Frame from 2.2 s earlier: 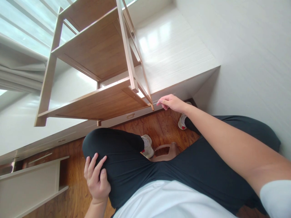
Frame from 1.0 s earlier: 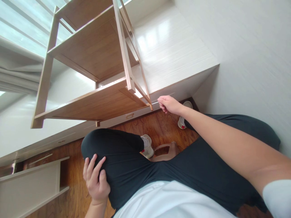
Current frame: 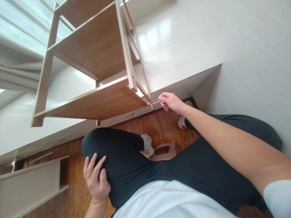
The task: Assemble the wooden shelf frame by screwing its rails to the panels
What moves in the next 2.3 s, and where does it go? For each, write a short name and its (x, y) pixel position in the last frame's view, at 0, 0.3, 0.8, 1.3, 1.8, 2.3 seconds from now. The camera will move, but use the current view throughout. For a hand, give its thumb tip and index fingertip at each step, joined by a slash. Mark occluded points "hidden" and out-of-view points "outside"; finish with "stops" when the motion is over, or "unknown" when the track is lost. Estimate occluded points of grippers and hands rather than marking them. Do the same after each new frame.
right hand: (156, 98)/(160, 101) (158, 100)/(160, 103) (159, 101)/(162, 106) (159, 102)/(162, 107) (158, 101)/(160, 104) (158, 101)/(163, 107)

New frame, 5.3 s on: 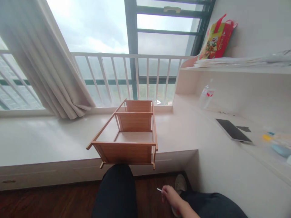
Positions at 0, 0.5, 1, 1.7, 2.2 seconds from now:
silver hex key: (160, 190) (164, 189) (164, 192) (163, 198) (159, 197)
right hand: (159, 191)/(164, 195) (162, 189)/(165, 196) (169, 198)/(170, 206) (163, 201)/(166, 210) (161, 202)/(163, 209)

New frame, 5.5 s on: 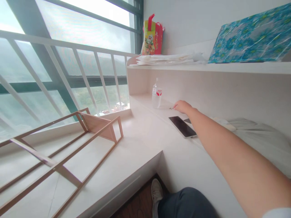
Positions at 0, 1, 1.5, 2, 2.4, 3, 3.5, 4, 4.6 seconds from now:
wooden shelf frame: (52, 160) (52, 160) (52, 160) (52, 160) (52, 160) (38, 178) (54, 176) (78, 163) (71, 163)
silver hex key: (172, 108) hidden hidden (154, 137) (108, 178) (101, 167) (114, 167) (124, 158) (138, 150)
right hand: (175, 110)/(174, 109) (174, 103)/(174, 101) (147, 130)/(149, 129) (153, 139)/(155, 138) (103, 180)/(106, 178) (99, 167)/(102, 168) (110, 165)/(111, 166) (121, 157)/(123, 158) (137, 149)/(138, 150)

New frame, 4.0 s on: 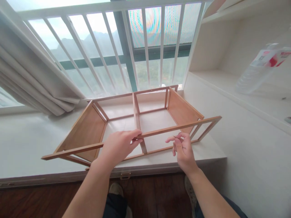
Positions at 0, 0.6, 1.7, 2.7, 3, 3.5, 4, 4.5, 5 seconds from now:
silver hex key: (179, 140) (199, 139) hidden hidden hidden hidden hidden hidden hidden
small metal screw: hidden hidden (201, 139) (194, 136) (193, 136) (196, 134) (196, 131) stops
left hand: (139, 140)/(138, 140) (128, 135)/(129, 131) (187, 131)/(192, 125) (186, 135)/(192, 125) (186, 135)/(192, 126) (180, 132)/(192, 125) (185, 129)/(194, 124) (197, 182)/(193, 179) (214, 164)/(210, 164)
right hand: (177, 138)/(177, 139) (199, 138)/(200, 139) (197, 139)/(195, 139) (190, 135)/(189, 137) (190, 135)/(188, 137) (192, 135)/(190, 135) (195, 139)/(195, 140) (188, 161)/(190, 155) (200, 161)/(204, 152)

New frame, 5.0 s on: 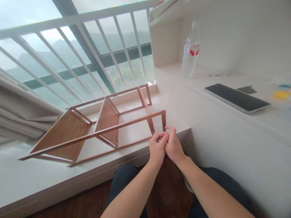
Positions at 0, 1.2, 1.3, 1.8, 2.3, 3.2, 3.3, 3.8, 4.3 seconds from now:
left hand: (168, 134)/(167, 136) (153, 120)/(156, 124) (153, 120)/(156, 123) (153, 119)/(154, 122) (152, 119)/(155, 123) (151, 118)/(157, 123) (152, 119)/(158, 123) (152, 119)/(155, 124) (152, 119)/(154, 125)
right hand: (162, 136)/(164, 129) (160, 129)/(160, 126) (160, 129)/(160, 126) (160, 128)/(161, 124) (158, 128)/(160, 128) (156, 127)/(152, 130) (156, 127)/(152, 129) (156, 131)/(158, 126) (157, 130)/(159, 126)

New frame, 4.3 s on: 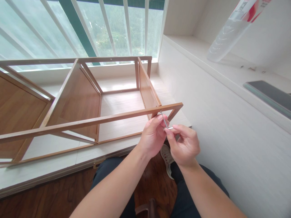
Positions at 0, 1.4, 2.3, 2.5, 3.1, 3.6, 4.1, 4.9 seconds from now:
left hand: (164, 115)/(163, 125) (165, 115)/(163, 124) (165, 115)/(166, 121) (167, 115)/(167, 119) (167, 117)/(168, 120) (165, 116)/(165, 122) (167, 115)/(167, 119) (166, 116)/(167, 121)
right hand: (166, 132)/(173, 128) (165, 132)/(174, 127) (167, 130)/(168, 132) (167, 129)/(167, 134) (166, 130)/(173, 127) (167, 129)/(174, 126) (165, 129)/(165, 135) (167, 130)/(176, 124)

